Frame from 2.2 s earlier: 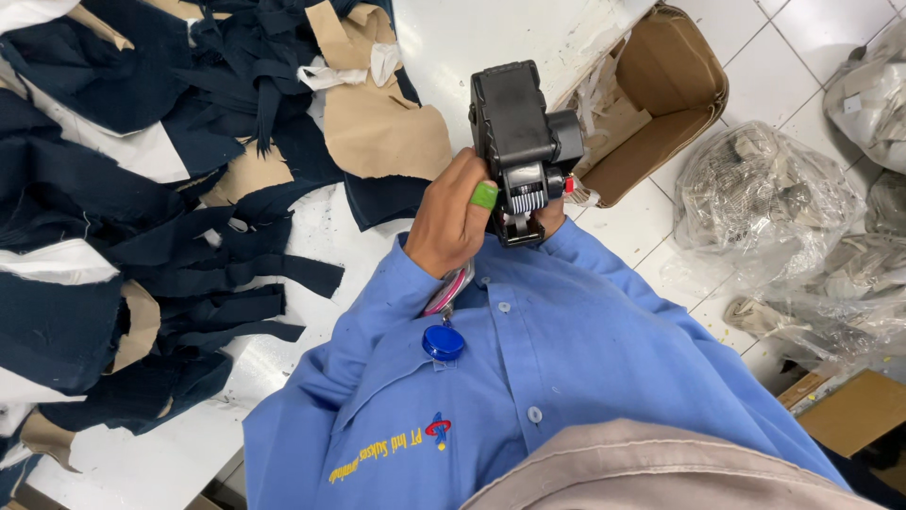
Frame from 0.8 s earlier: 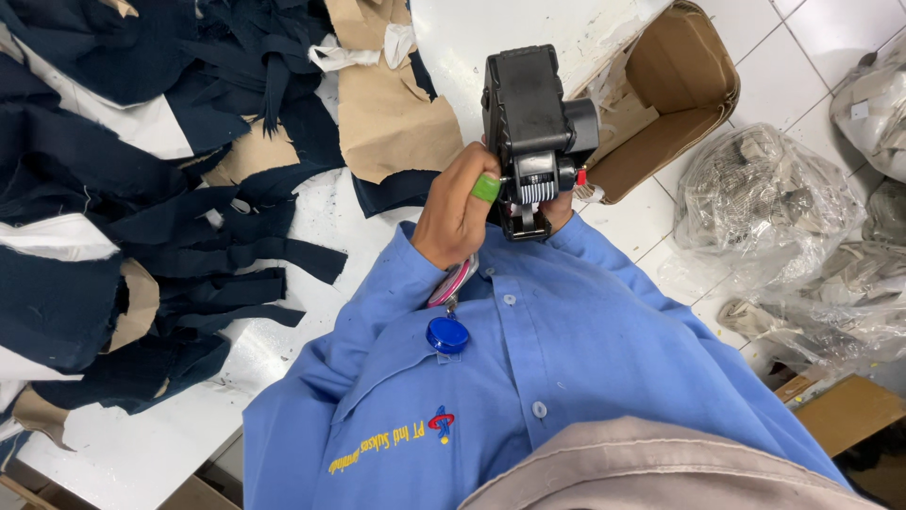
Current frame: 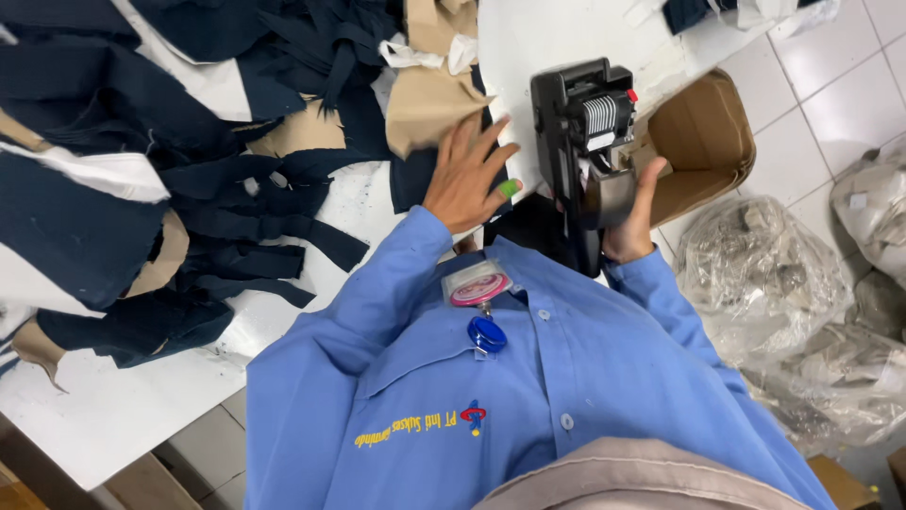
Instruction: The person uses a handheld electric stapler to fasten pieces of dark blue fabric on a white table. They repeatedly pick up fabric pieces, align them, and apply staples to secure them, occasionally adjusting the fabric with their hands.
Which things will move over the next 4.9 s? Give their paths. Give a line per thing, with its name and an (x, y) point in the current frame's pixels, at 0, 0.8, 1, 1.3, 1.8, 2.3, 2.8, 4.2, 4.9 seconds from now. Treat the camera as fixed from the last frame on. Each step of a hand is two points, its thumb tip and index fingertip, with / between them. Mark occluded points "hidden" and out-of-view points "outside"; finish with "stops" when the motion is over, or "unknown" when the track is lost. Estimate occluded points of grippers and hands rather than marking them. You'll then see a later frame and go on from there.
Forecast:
black handheld label gun (stapler): (587, 149) (586, 173) (556, 169) (560, 165) (523, 175) (525, 162) (530, 160) (524, 172) (523, 171)
stack of dark blue fabric pieces: (415, 177) (460, 165) (444, 156) (429, 148) (425, 152) (423, 153) (425, 157) stops
tan paper pattern piece: (430, 105) (442, 44) (442, 46) (413, 96) stops
left hand: (522, 187)/(514, 154) (474, 114)/(471, 69) (422, 109)/(431, 81) (466, 193)/(453, 172) (432, 187)/(438, 141) (434, 190)/(434, 145) (453, 206)/(444, 151) (458, 196)/(442, 156) (436, 199)/(438, 152)
right hand: (661, 167)/(583, 147) (597, 254)/(612, 248) (555, 240)/(572, 207) (568, 238)/(599, 236) (541, 240)/(553, 222) (529, 238)/(532, 197) (541, 238)/(558, 224) (537, 248)/(552, 226) (527, 251)/(536, 215)

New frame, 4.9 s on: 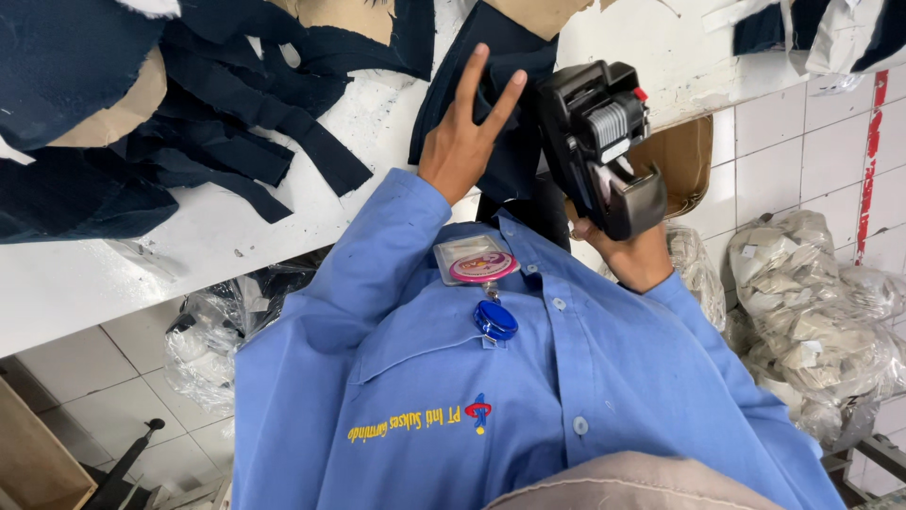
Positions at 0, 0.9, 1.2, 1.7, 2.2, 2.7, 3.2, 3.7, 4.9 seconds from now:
black handheld label gun (stapler): (603, 144) (601, 151) (602, 144) (582, 162) (600, 153) (584, 160) (582, 168) (588, 165) (578, 172)
stack of dark blue fabric pieces: (486, 96) (490, 102) (488, 98) (489, 102) (492, 104) (489, 103) (492, 107) (492, 107) (502, 105)
left hand: (481, 145)/(523, 91) (481, 150)/(527, 100) (486, 155)/(526, 95) (483, 151)/(519, 106) (451, 134)/(521, 98) (486, 150)/(518, 108) (454, 135)/(517, 103) (488, 154)/(518, 110) (467, 128)/(519, 105)
right hand: (580, 230)/(594, 195) (580, 234)/(595, 196) (584, 232)/(593, 208) (583, 243)/(596, 203) (579, 234)/(598, 194) (581, 241)/(591, 213) (571, 244)/(583, 197) (580, 246)/(599, 218) (573, 249)/(593, 207)

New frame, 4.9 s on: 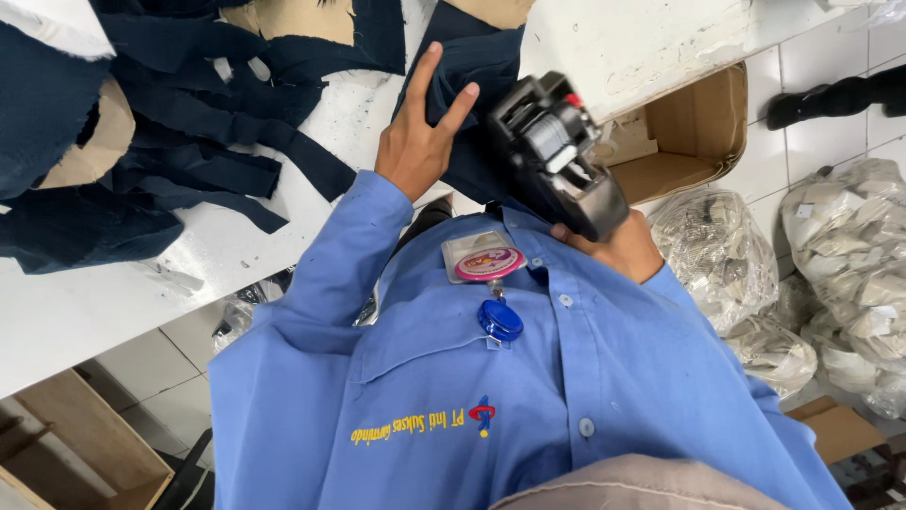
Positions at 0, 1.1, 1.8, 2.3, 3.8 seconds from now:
black handheld label gun (stapler): (558, 153) (583, 157) (602, 118) stops
stack of dark blue fabric pieces: (464, 93) (465, 89) (475, 63) (470, 66) (466, 73)
left hand: (432, 122)/(476, 92) outside (499, 162)/(486, 132) (445, 131)/(456, 113) (476, 166)/(495, 135)
right hand: (558, 236)/(579, 189) (586, 234)/(613, 234) (588, 198)/(607, 199) (581, 200)/(605, 194) (581, 203)/(600, 193)

